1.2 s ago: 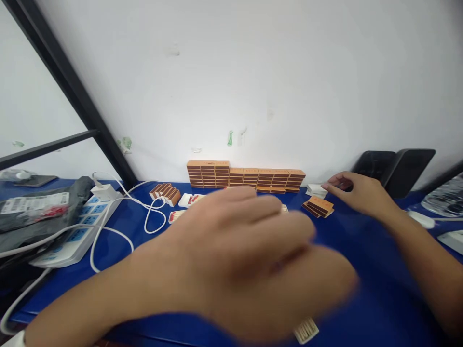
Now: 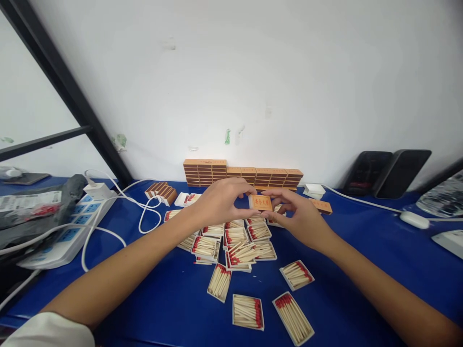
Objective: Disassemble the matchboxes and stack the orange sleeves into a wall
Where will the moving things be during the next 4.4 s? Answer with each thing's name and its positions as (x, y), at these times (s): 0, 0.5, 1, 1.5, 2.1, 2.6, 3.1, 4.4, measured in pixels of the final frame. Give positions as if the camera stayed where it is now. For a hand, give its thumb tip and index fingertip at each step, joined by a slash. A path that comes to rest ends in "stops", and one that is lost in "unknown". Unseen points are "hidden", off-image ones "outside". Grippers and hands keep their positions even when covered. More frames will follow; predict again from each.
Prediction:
orange matchbox sleeve: (262, 202) (262, 200) (265, 196) (258, 195) (245, 166) (231, 167) stops
white matchbox tray: (252, 201) (249, 199) (254, 197) (246, 193) (226, 185) (227, 189) (228, 188) (244, 192)
bunch of red-tipped matches: hidden hidden hidden (245, 193) (226, 184) (227, 187) (228, 187) hidden
left hand: (261, 214)/(256, 198) (260, 207)/(262, 195) (262, 201)/(258, 196) (253, 205)/(251, 187) (228, 194)/(226, 181) (228, 198)/(228, 185) (229, 197)/(229, 182) (223, 178)/(222, 177)
right hand: (261, 213)/(262, 196) (267, 201)/(266, 203) (269, 203)/(274, 199) (267, 200)/(268, 204) (248, 169)/(254, 175) (237, 170)/(242, 171) (236, 174)/(236, 174) (247, 187)/(248, 186)

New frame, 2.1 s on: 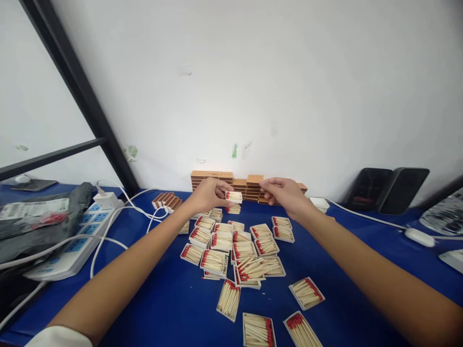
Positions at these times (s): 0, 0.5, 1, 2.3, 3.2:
orange matchbox sleeve: (255, 180) (239, 180) stops
white matchbox tray: (234, 197) (234, 200) (235, 199) (249, 204) (249, 204)
left hand: (236, 206)/(233, 193) (236, 210)/(235, 197) (237, 209)/(236, 194) (231, 190)/(230, 189) (231, 191)/(230, 188)
right hand: (256, 182)/(261, 188) (244, 182)/(249, 183) (243, 187)/(243, 186) (254, 199)/(254, 198) (255, 209)/(256, 203)

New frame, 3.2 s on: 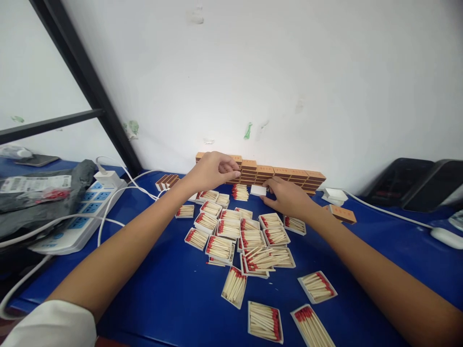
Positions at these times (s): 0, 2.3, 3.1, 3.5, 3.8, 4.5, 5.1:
white matchbox tray: (258, 191) hidden hidden (342, 189) stops
orange matchbox sleeve: (343, 214) (343, 214) (278, 188) (265, 176) (262, 177) (262, 174) (263, 172)
white matchbox tray: hidden hidden (261, 190) (254, 177) (249, 177) (249, 176) (245, 174)
left hand: (241, 175)/(239, 173) (236, 179)/(236, 176) (269, 202)/(267, 190) (258, 188)/(255, 179) (254, 187)/(252, 176) (257, 178)/(253, 178) (249, 184)/(244, 174)

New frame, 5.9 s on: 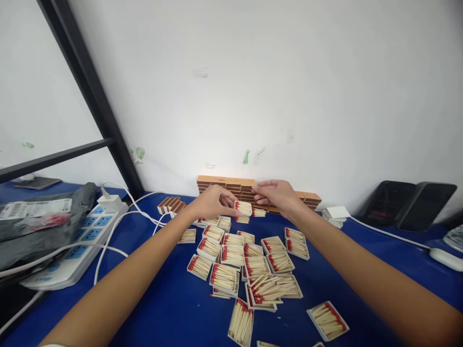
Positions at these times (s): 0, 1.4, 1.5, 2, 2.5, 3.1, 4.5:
white matchbox tray: (243, 208) (264, 221) (264, 222) (262, 214) (262, 216) (263, 213) (362, 245)
bunch of red-tipped matches: (243, 207) (263, 219) (262, 220) hidden hidden hidden (260, 218)
left hand: (243, 217)/(239, 207) (247, 204)/(246, 202) (247, 205)/(246, 203) (244, 204)/(243, 203) (245, 204)/(244, 202) (244, 206)/(244, 205) (242, 211)/(241, 209)
right hand: (252, 187)/(257, 187) (263, 227)/(259, 219) (262, 226)/(257, 219) (263, 212)/(263, 210) (263, 216)/(260, 209) (263, 218)/(258, 209) (316, 208)/(324, 212)

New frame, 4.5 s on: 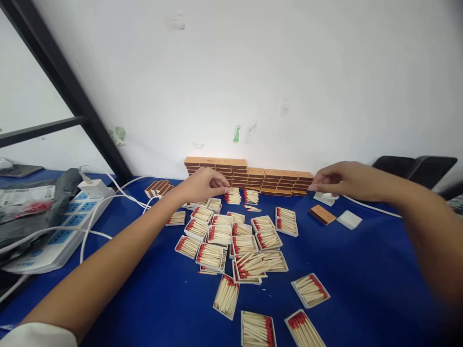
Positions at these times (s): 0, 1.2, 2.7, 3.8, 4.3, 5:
white matchbox tray: (263, 225) (263, 225) (255, 214) (257, 222) stops
bunch of red-tipped matches: (263, 224) (263, 224) (254, 214) (257, 221) stops
right hand: (307, 187)/(314, 190) (251, 217)/(251, 208) (257, 206)/(249, 211) (254, 207)/(259, 212) (254, 205)/(259, 208) (254, 213)/(255, 216)

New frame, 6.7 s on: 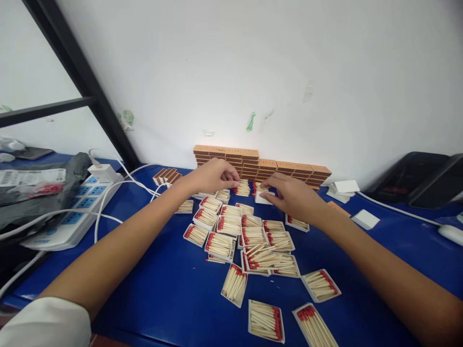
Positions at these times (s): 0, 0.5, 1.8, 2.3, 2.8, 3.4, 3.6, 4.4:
white matchbox tray: (264, 198) (263, 195) (274, 206) (346, 186) (361, 205) hidden hidden hidden
right hand: (262, 194)/(261, 189) (261, 199)/(259, 189) (272, 208)/(270, 204) (358, 189)/(374, 183) (342, 191)/(364, 193) (311, 206)/(317, 204) (299, 220)/(298, 210) (293, 203)/(294, 204)

